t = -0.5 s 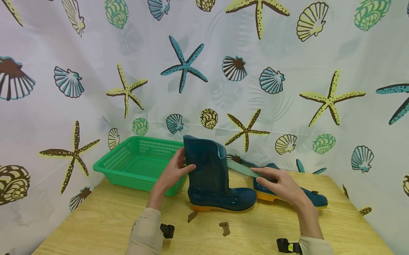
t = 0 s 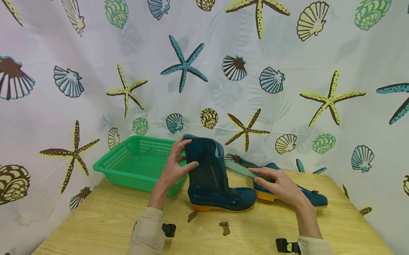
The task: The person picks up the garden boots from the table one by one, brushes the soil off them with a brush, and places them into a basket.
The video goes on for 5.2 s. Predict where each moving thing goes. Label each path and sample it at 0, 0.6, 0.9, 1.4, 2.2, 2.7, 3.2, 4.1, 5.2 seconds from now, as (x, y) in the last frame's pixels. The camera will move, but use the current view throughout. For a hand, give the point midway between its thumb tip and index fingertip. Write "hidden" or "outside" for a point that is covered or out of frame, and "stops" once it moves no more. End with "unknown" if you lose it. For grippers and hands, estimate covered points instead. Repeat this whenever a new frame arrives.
pale green scrubbing brush: (242, 169) (237, 173) stops
left hand: (197, 151) (208, 158) (213, 160) (214, 161) (210, 159) (209, 156) (211, 158) (213, 158) (215, 163)
right hand: (250, 172) (245, 174) stops

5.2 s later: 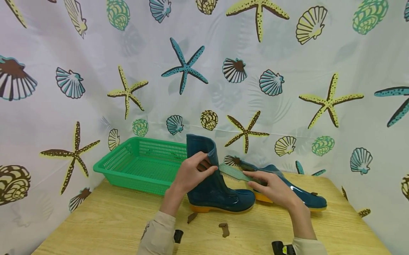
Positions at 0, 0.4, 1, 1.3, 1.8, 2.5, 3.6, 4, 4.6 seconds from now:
blue rubber boot with yellow sole: (212, 181) (211, 182) (213, 184) (214, 188) (216, 189) (220, 184) (225, 181) stops
small brown clump of soil: hidden hidden hidden hidden hidden (245, 157) (235, 167) (235, 165) (229, 157)
left hand: (215, 165) (219, 162) (218, 158) (216, 155) (217, 151) (218, 153) (211, 151) stops

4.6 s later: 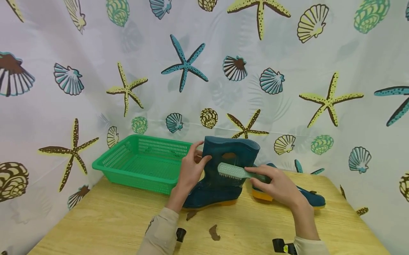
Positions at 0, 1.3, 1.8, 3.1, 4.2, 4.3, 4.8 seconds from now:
pale green scrubbing brush: (238, 172) (243, 160) (243, 163) stops
small brown clump of soil: (229, 156) hidden hidden hidden (272, 211) stops
left hand: (210, 148) (210, 147) (210, 147) (209, 147) (211, 155) (211, 160) (210, 175)
right hand: (247, 172) (251, 163) (251, 166) stops

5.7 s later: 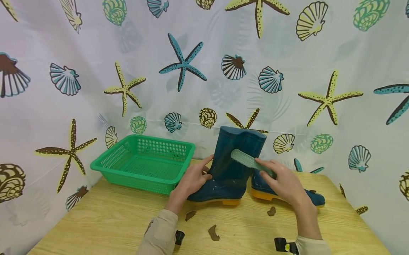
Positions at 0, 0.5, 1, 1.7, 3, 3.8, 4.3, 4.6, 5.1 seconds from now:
blue rubber boot with yellow sole: (228, 171) (236, 159) (223, 142) (167, 130) (166, 148) (172, 145) stops
pale green scrubbing brush: (249, 161) (253, 150) (252, 151) (251, 152) (249, 155) (249, 156) (249, 155) (251, 154) (256, 152)
left hand: (214, 163) (217, 153) (202, 136) (155, 125) (156, 142) (174, 152) (188, 142) (202, 143) (224, 150)
right hand: (256, 164) (261, 157) (261, 156) (260, 157) (256, 159) (256, 159) (256, 160) (259, 158) (264, 157)

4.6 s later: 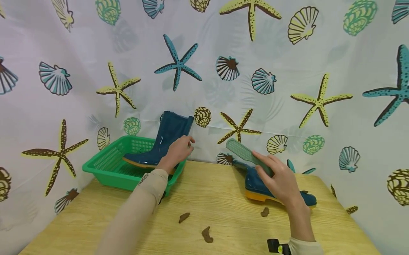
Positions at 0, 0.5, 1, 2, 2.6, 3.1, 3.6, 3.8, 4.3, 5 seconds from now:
blue rubber boot with yellow sole: (261, 183) (261, 183) (266, 183) (268, 180) (270, 176) (263, 175) (248, 168) (240, 168) (222, 170) (212, 172)
pale green scrubbing brush: (245, 154) (250, 152) (252, 151) (254, 151) (255, 151) (254, 151) (254, 152) (254, 152) (252, 153) (248, 154)
left hand: (197, 144) (219, 151) (243, 160) (249, 162) (250, 161) (242, 158) (227, 155) (220, 154) (204, 160) (197, 161)
right hand: (253, 159) (258, 157) (260, 157) (262, 156) (262, 156) (262, 157) (263, 157) (262, 157) (260, 158) (256, 159)

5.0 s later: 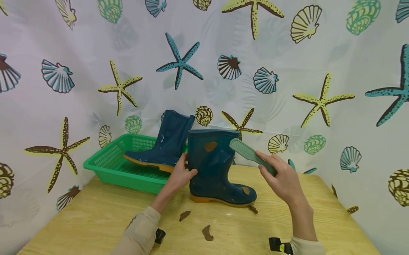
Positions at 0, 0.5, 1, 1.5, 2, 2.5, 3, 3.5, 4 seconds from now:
pale green scrubbing brush: (249, 154) (245, 154) (244, 154) (238, 154) (231, 158) (228, 162) stops
right hand: (257, 158) (254, 159) (252, 159) (246, 159) (239, 162) stops

